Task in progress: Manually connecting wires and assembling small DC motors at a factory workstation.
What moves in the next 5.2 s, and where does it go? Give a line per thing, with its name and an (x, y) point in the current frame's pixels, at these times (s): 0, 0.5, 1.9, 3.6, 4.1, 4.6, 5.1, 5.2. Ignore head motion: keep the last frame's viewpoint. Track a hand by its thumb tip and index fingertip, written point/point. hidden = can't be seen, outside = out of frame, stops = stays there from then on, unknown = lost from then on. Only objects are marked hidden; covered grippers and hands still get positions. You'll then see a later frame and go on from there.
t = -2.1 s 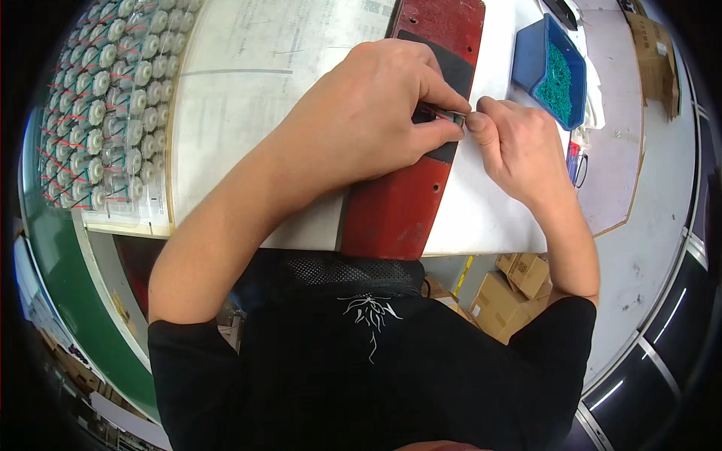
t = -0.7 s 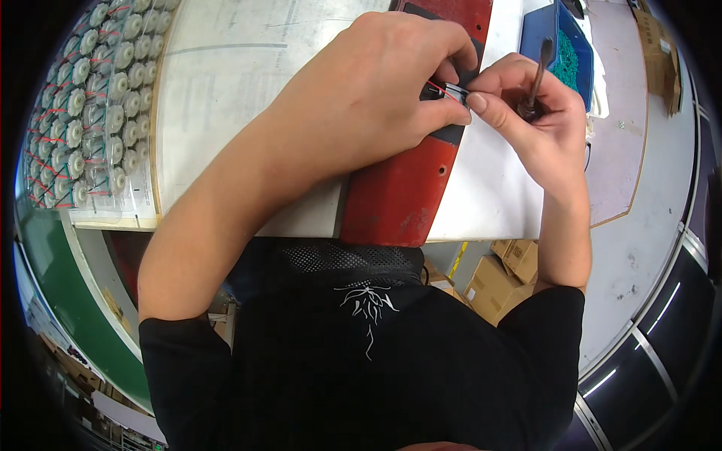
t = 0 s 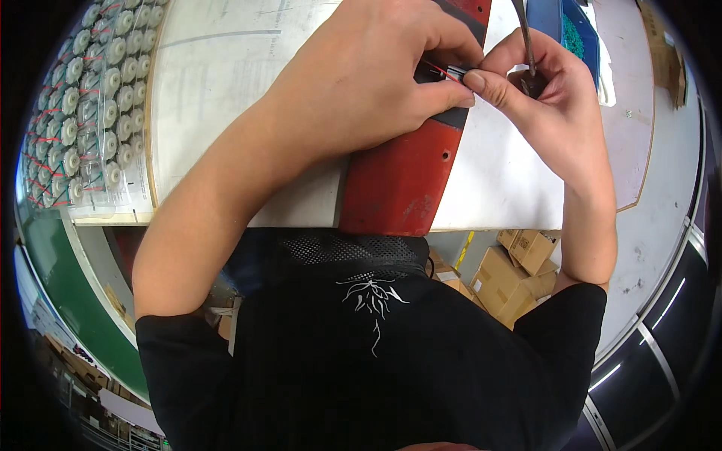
flat screwdriver with dark handle: (528, 47) (489, 85) (584, 81) (608, 60) (609, 55) (598, 51) (592, 51) (584, 51)
small silver DC motor with wires: (456, 74) (460, 77) (470, 82) outside stops
left hand: (469, 86)/(468, 59) (461, 84)/(466, 66) (458, 92)/(464, 71) outside outside outside outside outside
right hand: (472, 80)/(484, 70) (488, 88)/(505, 101) (556, 74)/(527, 108) (573, 33)/(569, 25) (565, 25)/(558, 15) (561, 29)/(553, 18) (549, 37)/(540, 21) (537, 41)/(527, 26)

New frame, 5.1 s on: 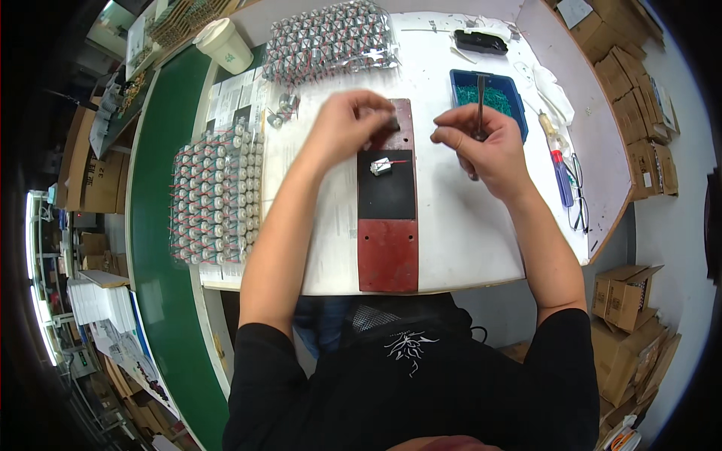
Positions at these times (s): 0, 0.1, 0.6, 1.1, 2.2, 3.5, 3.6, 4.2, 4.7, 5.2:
flat screwdriver with dark handle: (481, 108) (473, 114) (458, 138) (463, 142) (434, 164) (429, 184) (429, 199) (426, 191) (426, 196) (462, 146)
small silver DC motor with wires: (381, 167) (381, 167) (381, 167) (381, 167) (396, 203) (402, 200) (403, 200) (400, 200) (400, 201) (374, 192)
small silver DC motor with wires: (389, 124) (394, 129) (383, 165) stops
short green wire piece: hidden hidden (409, 170) (419, 159) hidden hidden hidden hidden hidden hidden
left hand: (384, 110)/(386, 103) (385, 126)/(386, 116) (399, 186)/(396, 169) (393, 175)/(391, 156) (392, 215)/(386, 182) (397, 208)/(394, 194) (396, 208)/(394, 193) (395, 208)/(395, 196) (397, 209)/(394, 198) (370, 203)/(368, 185)
right hand: (442, 130)/(439, 121) (435, 139)/(431, 132) (415, 168)/(412, 161) (425, 156)/(420, 150) (411, 199)/(410, 194) (426, 187)/(441, 197) (428, 193)/(450, 199) (426, 188)/(449, 189) (424, 197)/(456, 207) (455, 149)/(468, 155)

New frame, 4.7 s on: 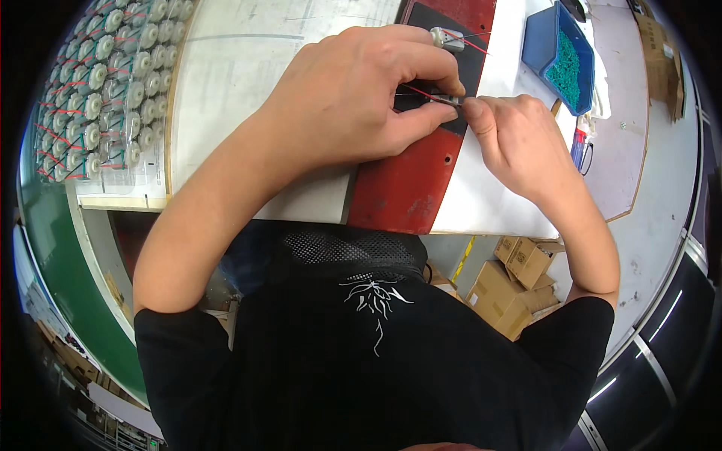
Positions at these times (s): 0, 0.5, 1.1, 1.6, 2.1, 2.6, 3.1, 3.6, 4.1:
flat screwdriver with dark handle: (458, 103) (526, 73) (583, 55) (608, 80) (532, 100) (562, 117) (550, 69) (514, 61) (517, 62)
small silver DC motor with wires: (444, 99) (412, 68) hidden hidden outside stops
small silver DC motor with wires: (448, 38) (448, 38) (448, 38) (448, 38) (449, 54) (451, 70) (452, 85) (455, 88) (443, 80)
short green wire piece: hidden hidden hidden hidden (468, 80) (484, 90) (483, 73) (458, 87) hidden
left hand: (440, 109)/(436, 90) (402, 82)/(410, 55) (440, 57)/(460, 30) (435, 81)/(468, 37) (440, 90)/(457, 64) (464, 88)/(463, 81) (432, 88)/(445, 74) (437, 89)/(444, 77) (439, 94)/(440, 77)
right hand: (463, 105)/(486, 133) (537, 77)/(531, 88) (554, 56)/(556, 57) (578, 58)/(576, 50) (476, 90)/(477, 74) (482, 96)/(491, 79) (495, 75)/(496, 60) (461, 84)/(462, 69) (466, 84)/(468, 72)

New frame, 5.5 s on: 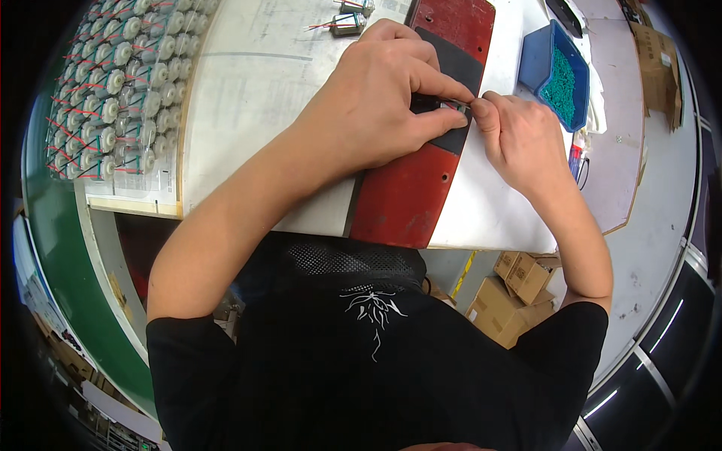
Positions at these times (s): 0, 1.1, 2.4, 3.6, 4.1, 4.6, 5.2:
flat screwdriver with dark handle: (467, 105) (470, 99) (555, 73) (557, 80) (573, 76) (587, 96) (534, 85)
small silver DC motor with wires: (453, 108) (455, 104) (338, 49) (338, 49) (338, 49) hidden hidden
small silver DC motor with wires: hidden hidden hidden outside outside (462, 106) (454, 104)
left hand: (446, 114)/(459, 94) (455, 114)/(462, 94) (365, 47)/(361, 12) (456, 46)/(465, 33) outside (440, 108)/(443, 86) (430, 126)/(454, 103)
right hand: (475, 102)/(488, 117) (470, 96)/(480, 110) (548, 76)/(551, 72) (550, 72)/(553, 72) (561, 70)/(561, 64) (544, 90)/(538, 79) (485, 99)/(480, 92)

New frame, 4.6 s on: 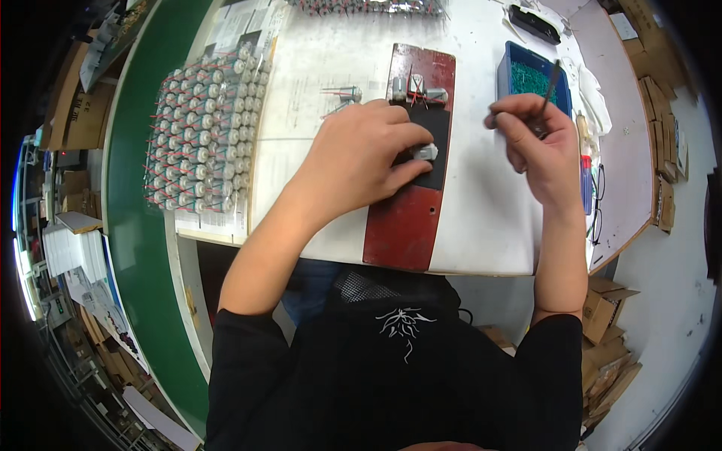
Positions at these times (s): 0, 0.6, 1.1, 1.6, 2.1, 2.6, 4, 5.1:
flat screwdriver with dark handle: (546, 99) (496, 112) (473, 124) (475, 121) (473, 122) (466, 120) (453, 151) (541, 83)
left hand: (420, 158)/(418, 140) (416, 173)/(423, 151) (416, 166)/(417, 134) (419, 165)/(419, 133) (421, 163)/(419, 137) (428, 160)/(422, 139) (425, 162)/(427, 144) (369, 126)/(363, 105)
right hand: (503, 114)/(499, 105) (459, 140)/(456, 135) (440, 153)/(440, 147) (441, 153)/(441, 146) (442, 153)/(440, 144) (438, 153)/(441, 144) (454, 153)/(473, 165) (538, 101)/(544, 93)

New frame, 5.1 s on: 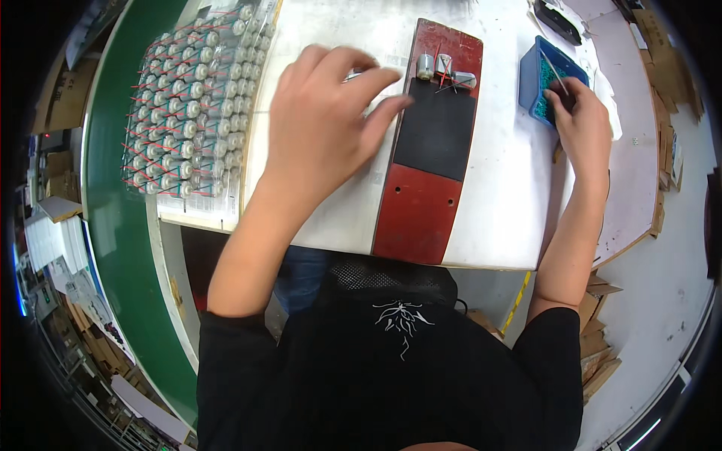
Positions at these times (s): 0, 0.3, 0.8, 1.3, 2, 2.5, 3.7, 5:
flat screwdriver with dark handle: (558, 81) (559, 90) (572, 89) (596, 95) (523, 127) (543, 140) (498, 123) (479, 148)
small silver DC motor with wires: (425, 67) (398, 67) (439, 135) (438, 132) (448, 127) hidden (449, 152) (456, 149)
left hand: (385, 104)/(382, 80) (412, 80)/(413, 58) (439, 142)/(436, 123) (431, 144)/(434, 126) (455, 171)/(461, 153) (461, 162)/(463, 144) (437, 160)/(441, 141) (453, 157)/(455, 137)
right hand: (554, 98)/(560, 92) (549, 93)/(553, 84) (554, 92)/(558, 92) (568, 90)/(570, 84) (472, 168)/(470, 158) (473, 161)/(475, 144) (460, 150)/(468, 143) (485, 144)/(504, 151)

